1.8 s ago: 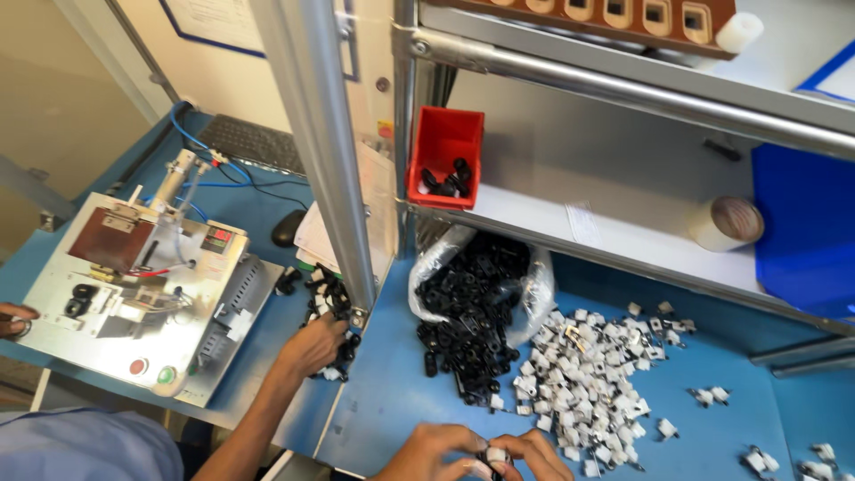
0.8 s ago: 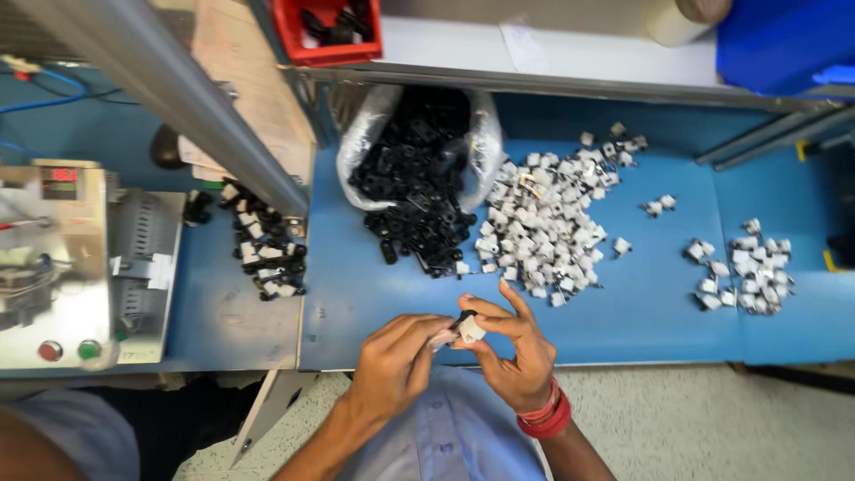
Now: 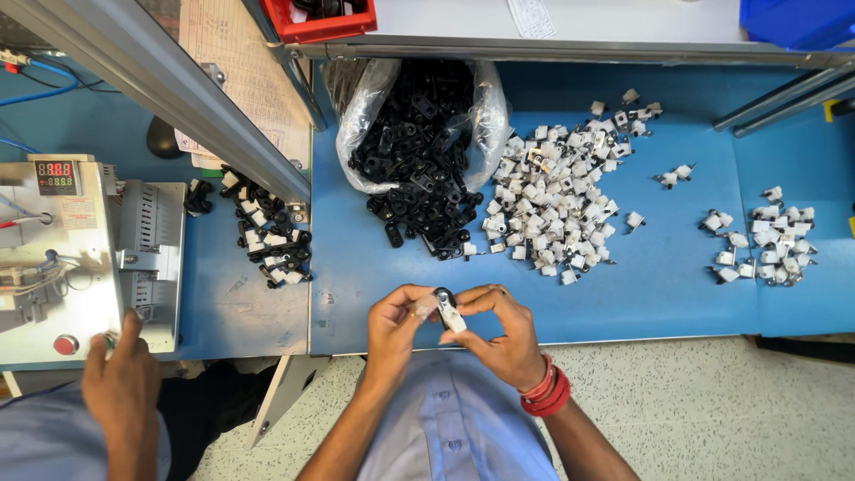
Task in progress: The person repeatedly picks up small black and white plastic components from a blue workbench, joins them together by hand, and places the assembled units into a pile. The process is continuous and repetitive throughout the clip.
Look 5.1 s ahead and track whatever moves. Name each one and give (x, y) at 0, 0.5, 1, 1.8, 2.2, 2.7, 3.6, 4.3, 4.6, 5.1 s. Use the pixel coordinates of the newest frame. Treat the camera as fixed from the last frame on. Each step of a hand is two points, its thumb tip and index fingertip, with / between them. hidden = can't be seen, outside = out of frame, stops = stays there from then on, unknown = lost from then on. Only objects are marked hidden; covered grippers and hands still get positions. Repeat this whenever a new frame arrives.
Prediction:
black plastic link: (444, 299) (457, 307) (464, 306) (291, 243) hidden hidden hidden hidden hidden hidden
white plastic block with metal tab: (453, 319) (462, 331) (464, 333) (293, 228) hidden hidden hidden hidden hidden hidden
black plastic link: hidden hidden hidden (398, 233) (396, 230) (467, 288) (464, 356) (409, 303) (444, 299) (461, 298)
white plastic block with metal tab: (469, 249) (469, 249) (469, 249) (469, 249) (467, 263) (485, 287) (476, 344) (430, 312) (455, 313) (474, 308)
left hand: (433, 300)/(440, 294) (436, 311)/(449, 303) (449, 329)/(453, 295) (296, 262)/(289, 229) (399, 250)/(393, 229) (457, 311)/(456, 279) (448, 338)/(462, 343) (414, 322)/(408, 304) (445, 307)/(449, 315) (454, 306)/(462, 305)
right hand: (444, 334)/(466, 311) (443, 349)/(465, 319) (443, 350)/(472, 317) (472, 264)/(479, 238) (466, 269)/(475, 252) (492, 296)/(491, 278) (489, 346)/(482, 329) (423, 322)/(424, 292) (439, 327)/(459, 300) (475, 310)/(478, 295)

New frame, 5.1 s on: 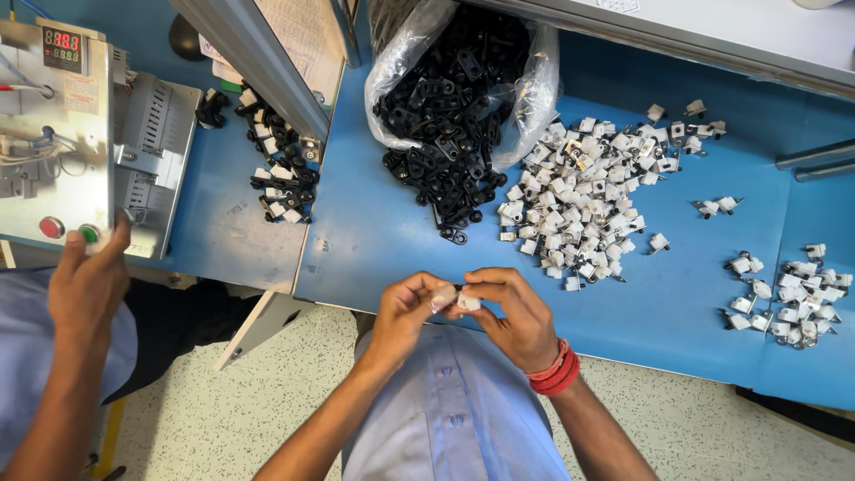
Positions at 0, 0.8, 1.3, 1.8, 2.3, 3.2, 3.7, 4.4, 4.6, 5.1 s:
black plastic link: (457, 290) (410, 278) (452, 267) (459, 275) (410, 254) hidden hidden hidden hidden hidden
white plastic block with metal tab: (468, 302) (418, 306) (456, 292) (455, 300) (426, 252) hidden hidden hidden hidden hidden
black plastic link: hidden hidden hidden hidden hidden (434, 220) (459, 279) (444, 305) (448, 301) (473, 304)
white plastic block with metal tab: (508, 237) (508, 237) (508, 237) (508, 237) (508, 237) (500, 255) (473, 286) (455, 308) (462, 304) (477, 318)
left hand: (447, 293)/(456, 294) (406, 254)/(418, 272) (434, 289)/(450, 262) (443, 290)/(452, 258) (407, 270)/(413, 240) (444, 221)/(440, 215) (452, 298)/(461, 263) (426, 318)/(425, 307) (436, 312)/(434, 299) (451, 311)/(455, 308)
right hand: (468, 304)/(476, 291) (405, 314)/(422, 290) (435, 307)/(465, 278) (452, 301)/(469, 284) (440, 290)/(452, 249) (491, 258)/(504, 247) (466, 292)/(476, 276) (459, 318)/(459, 293) (454, 313)/(464, 283) (463, 328)/(497, 321)

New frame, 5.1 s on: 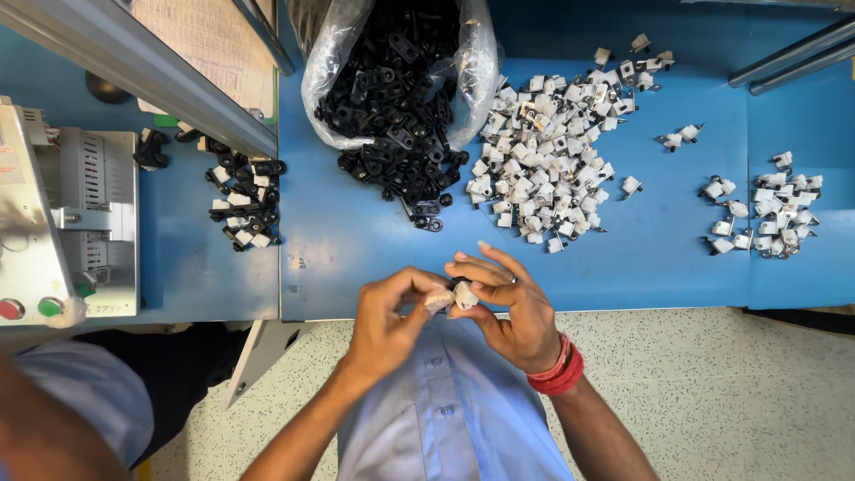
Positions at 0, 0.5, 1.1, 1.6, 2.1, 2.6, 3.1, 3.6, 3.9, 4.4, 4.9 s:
black plastic link: (458, 283) (454, 297) (423, 308) (472, 294) (494, 281) (256, 213) hidden hidden hidden hidden hidden
white plastic block with metal tab: (465, 297) (470, 305) (429, 339) (480, 321) (512, 306) (261, 195) hidden hidden hidden hidden hidden
black plastic link: hidden hidden hidden hidden hidden hidden (378, 241) (432, 263) (459, 283) (443, 309) (431, 287)
white plastic block with metal tab: (504, 220) (504, 220) (504, 220) (504, 220) (504, 220) (504, 220) (464, 214) (467, 251) (461, 271) (441, 297) (441, 297)
left hand: (439, 296)/(444, 292) (443, 312)/(450, 301) (421, 305)/(424, 302) (454, 296)/(466, 286) (471, 301)/(475, 272) (272, 235)/(262, 207) (391, 243)/(383, 236) (428, 265)/(429, 249) (441, 289)/(439, 268) (419, 307)/(417, 295) (418, 294)/(428, 296)
right hand: (452, 310)/(483, 294) (454, 318)/(486, 284) (413, 358)/(432, 321) (460, 344)/(486, 310) (490, 321)/(512, 288) (457, 254)/(468, 217) (463, 223)/(469, 211) (467, 257)/(468, 239) (471, 274)/(464, 257) (450, 300)/(444, 286) (419, 311)/(446, 288)

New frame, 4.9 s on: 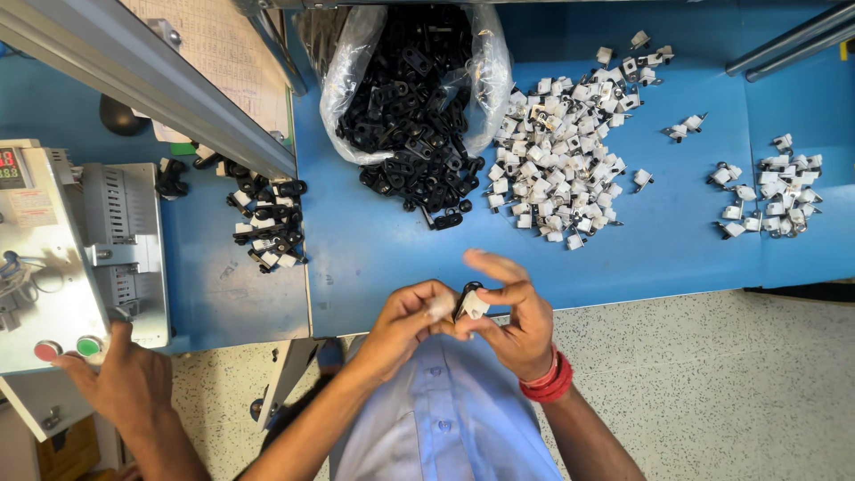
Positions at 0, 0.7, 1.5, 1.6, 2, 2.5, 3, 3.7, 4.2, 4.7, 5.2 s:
black plastic link: (466, 295) (479, 282) (466, 297) (466, 296) (477, 289) (458, 282) (430, 280) hidden hidden hidden hidden
white plastic block with metal tab: (476, 305) (494, 299) (478, 321) (480, 318) (482, 313) (474, 289) (444, 290) hidden hidden hidden hidden
black plastic link: (448, 222) (448, 222) (448, 222) (448, 222) (448, 222) (448, 222) (448, 222) (454, 220) (462, 257) (480, 291) (466, 335)
white plastic block with metal tab: (574, 242) (574, 242) (574, 242) (574, 242) (574, 242) (574, 242) (574, 242) (539, 252) (493, 276) (483, 276) (469, 319)
left hand: (451, 303)/(460, 304) (462, 289)/(470, 286) (447, 297)/(456, 288) (444, 300)/(455, 288) (458, 301)/(468, 283) (451, 292)/(458, 270) (427, 283)/(426, 267) (440, 241)/(445, 228) (458, 255)/(459, 244) (461, 291)/(462, 262) (454, 321)/(449, 309)
right hand: (460, 321)/(485, 297) (485, 302)/(493, 290) (463, 340)/(479, 306) (466, 339)/(482, 306) (467, 337)/(489, 297) (478, 302)/(474, 274) (446, 305)/(450, 274) (535, 257)/(533, 248) (489, 292)/(490, 269) (478, 282)/(494, 267) (474, 323)/(463, 305)

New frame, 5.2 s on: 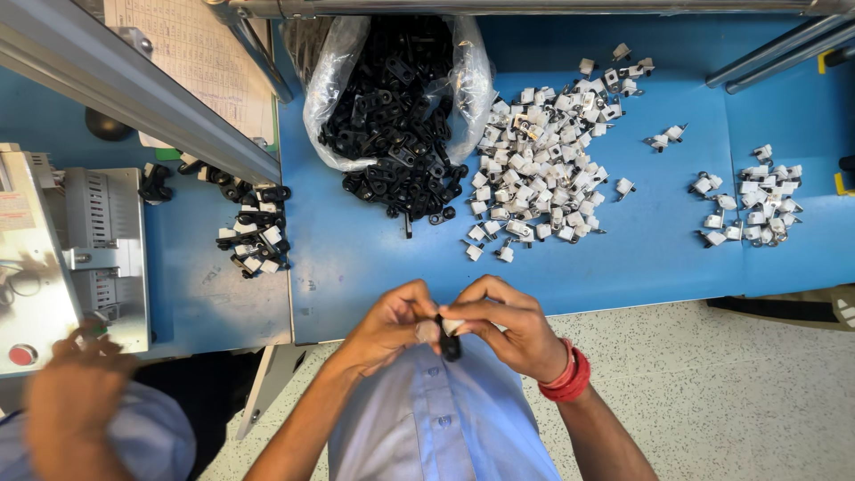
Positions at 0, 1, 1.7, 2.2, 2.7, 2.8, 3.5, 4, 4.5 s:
black plastic link: (448, 341) (471, 303) (468, 293) (448, 284) (443, 289) (442, 287) (453, 266) (319, 258) hidden
white plastic block with metal tab: (453, 325) (476, 316) (475, 304) (464, 298) (452, 310) (448, 311) (466, 278) (334, 247) hidden
left hand: (439, 327)/(434, 315) (430, 320)/(442, 304) (447, 296)/(454, 292) (426, 275)/(436, 277) (431, 278)/(443, 282) (440, 287)/(446, 279) (439, 283)/(444, 260) (332, 257)/(321, 242) (310, 228)/(251, 207)
right hand: (458, 329)/(446, 311) (463, 324)/(494, 305) (454, 303)/(487, 285) (452, 313)/(468, 287) (444, 325)/(459, 293) (442, 326)/(458, 293) (460, 293)/(467, 263) (458, 292)/(454, 258) (458, 268)/(467, 252)

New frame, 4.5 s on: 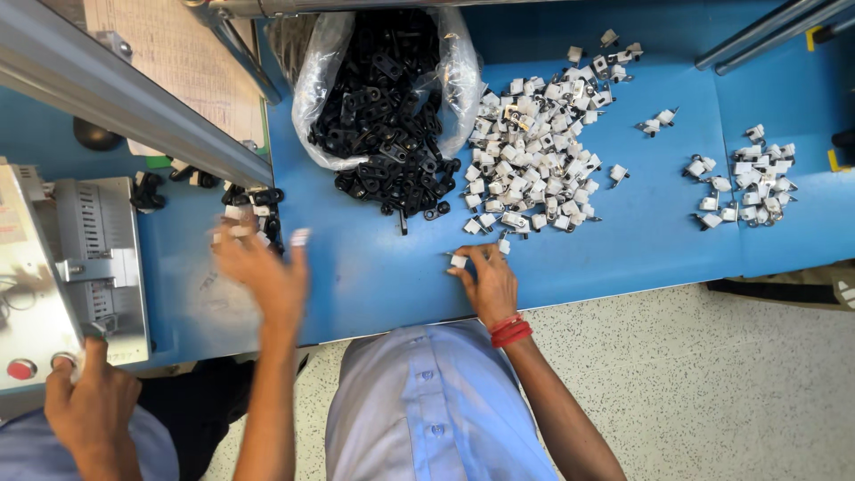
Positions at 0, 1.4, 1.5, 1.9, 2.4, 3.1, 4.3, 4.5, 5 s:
black plastic link: hidden (414, 354) (432, 361) (427, 319) (446, 316) (446, 307) (446, 318) (453, 316) (442, 291)
white plastic block with metal tab: (458, 262) (416, 344) (416, 349) (426, 325) (451, 333) (445, 330) (447, 353) (454, 347) (443, 317)
left hand: (300, 235)/(240, 216) (412, 327)/(423, 335) (415, 338)/(411, 332) (419, 324)/(416, 303) (431, 326)/(439, 318) (424, 314)/(425, 318) (417, 327)/(433, 314) (425, 342)/(440, 309) (424, 311)/(432, 286)
right hand: (451, 270)/(460, 253) (436, 350)/(425, 346) (434, 349)/(417, 333) (441, 332)/(436, 294) (448, 340)/(460, 322) (445, 322)/(459, 297) (442, 373)/(460, 334) (442, 369)/(466, 327) (430, 337)/(448, 298)

